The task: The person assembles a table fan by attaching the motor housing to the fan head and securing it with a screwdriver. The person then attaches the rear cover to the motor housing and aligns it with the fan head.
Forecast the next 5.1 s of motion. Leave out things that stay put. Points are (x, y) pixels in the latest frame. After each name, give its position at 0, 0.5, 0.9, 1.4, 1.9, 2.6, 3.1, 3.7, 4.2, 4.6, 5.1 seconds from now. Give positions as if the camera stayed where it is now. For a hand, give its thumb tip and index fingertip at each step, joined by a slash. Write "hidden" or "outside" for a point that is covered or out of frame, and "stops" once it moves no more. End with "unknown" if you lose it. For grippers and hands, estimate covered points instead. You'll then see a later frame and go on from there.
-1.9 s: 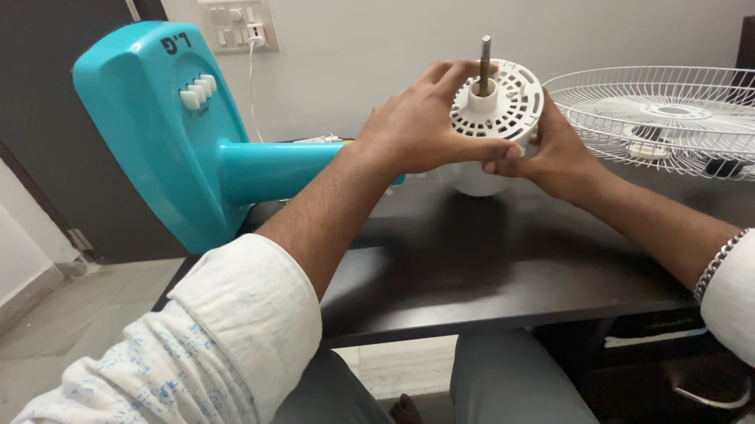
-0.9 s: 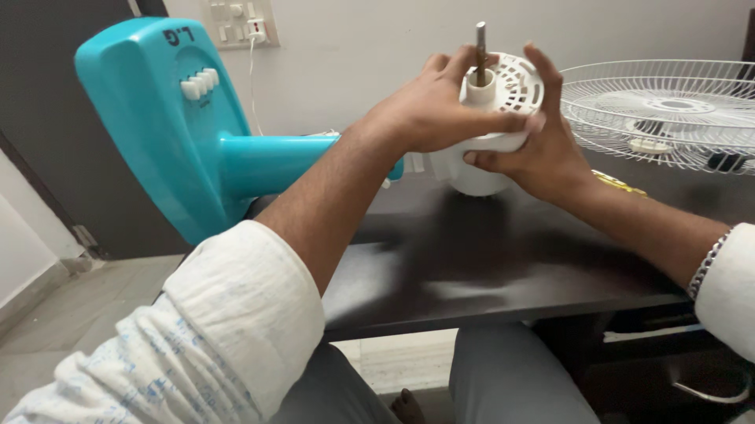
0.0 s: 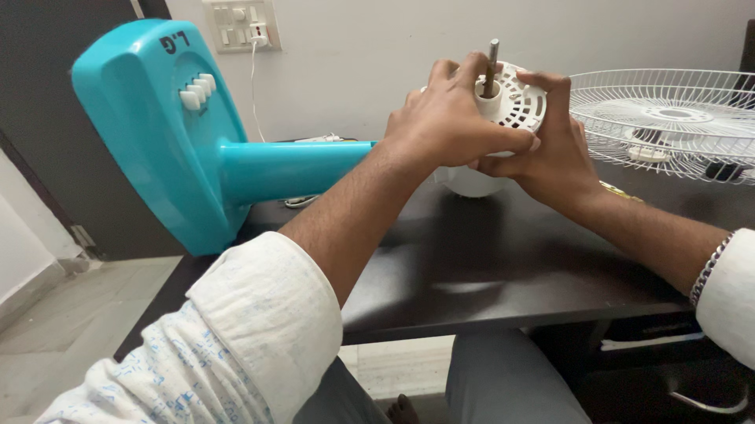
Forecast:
teal table fan body with white motor housing: (271, 171) (251, 169) (247, 166) (252, 163) (242, 161) (241, 171) (243, 166) (252, 171) (321, 181) (326, 182) (245, 182)
white round vented motor cover: (500, 101) (479, 108) (486, 101) (488, 98) (488, 86) (485, 88) (488, 85) (486, 88) (487, 87) (494, 89) (488, 101)
left hand: (518, 151)/(487, 63) (458, 174)/(439, 67) (444, 163)/(426, 98) (449, 146)/(436, 82) (445, 150)/(418, 98) (447, 134)/(413, 128) (449, 133)/(423, 77) (437, 126)/(440, 98) (438, 110)/(461, 92) (449, 120)/(460, 88) (451, 190)/(431, 114)
right hand: (474, 161)/(526, 74) (468, 167)/(520, 75) (477, 158)/(527, 74) (481, 154)/(538, 71) (498, 133)/(547, 52) (501, 126)/(533, 66) (526, 81)/(529, 66) (477, 149)/(525, 60) (478, 147)/(536, 52) (484, 147)/(534, 60) (474, 171)/(548, 63)

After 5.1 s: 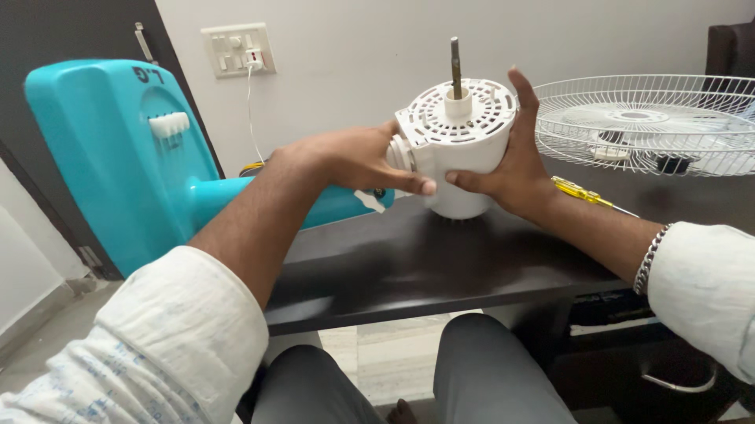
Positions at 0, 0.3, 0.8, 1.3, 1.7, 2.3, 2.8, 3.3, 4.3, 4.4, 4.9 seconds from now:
teal table fan body with white motor housing: (230, 198) (225, 193) (235, 180) (244, 185) (247, 183) (239, 179) (234, 175) (229, 170) (258, 181) stops
white round vented motor cover: (459, 112) (463, 113) (462, 132) (461, 140) (468, 135) (466, 127) (470, 120) (467, 118) (458, 111) (458, 111) (462, 105)
left hand: (426, 198)/(408, 126) (414, 206)/(408, 129) (407, 210)/(401, 126) (460, 223)/(460, 67) (476, 202)/(475, 83) (473, 189)/(482, 79) (474, 166)/(490, 87) (475, 169)/(481, 82) (483, 155)/(425, 85) (484, 152)/(426, 86) (496, 135)/(435, 100)
right hand: (451, 178)/(512, 75) (460, 188)/(513, 71) (458, 205)/(488, 88) (454, 206)/(474, 110) (455, 203)/(475, 115) (450, 190)/(486, 100) (452, 182)/(487, 110) (449, 181)/(483, 111) (452, 172)/(498, 89) (453, 170)/(497, 93) (455, 157)/(500, 91)

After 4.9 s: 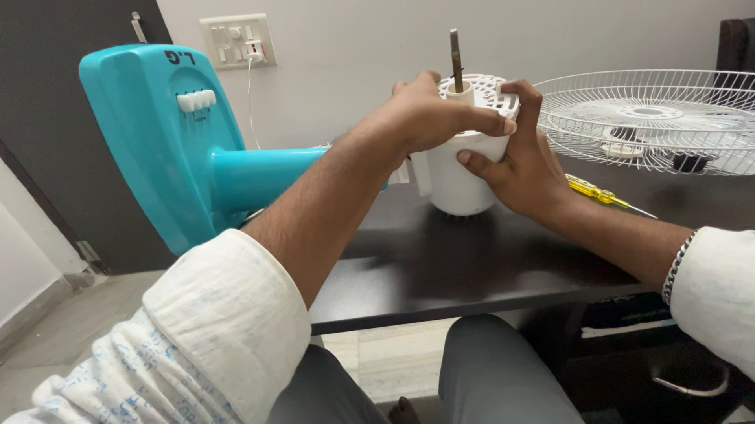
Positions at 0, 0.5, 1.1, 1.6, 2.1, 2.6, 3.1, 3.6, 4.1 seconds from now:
teal table fan body with white motor housing: (260, 177) (257, 176) (290, 183) (290, 183) (295, 189) (232, 168) (233, 173) (258, 183) (260, 181)
white round vented motor cover: (467, 99) (461, 96) (454, 108) (456, 110) (457, 113) (458, 112) (461, 115) (460, 115) (463, 109)
left hand: (501, 129)/(439, 94) (488, 123)/(447, 94) (397, 143)/(369, 141) (406, 142)/(380, 142) (407, 168)/(400, 96) (414, 158)/(403, 98) (418, 169)/(394, 82) (426, 158)/(401, 144) (451, 163)/(402, 141)
right hand: (459, 151)/(505, 85) (458, 150)/(500, 77) (458, 159)/(498, 82) (460, 166)/(502, 87) stops

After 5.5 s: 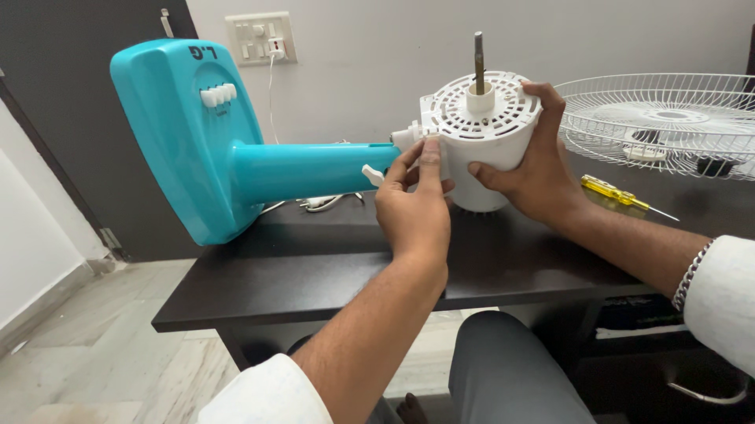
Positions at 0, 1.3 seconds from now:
teal table fan body with white motor housing: (281, 171) (248, 164)
left hand: (433, 146)/(430, 146) (415, 99)/(421, 67)

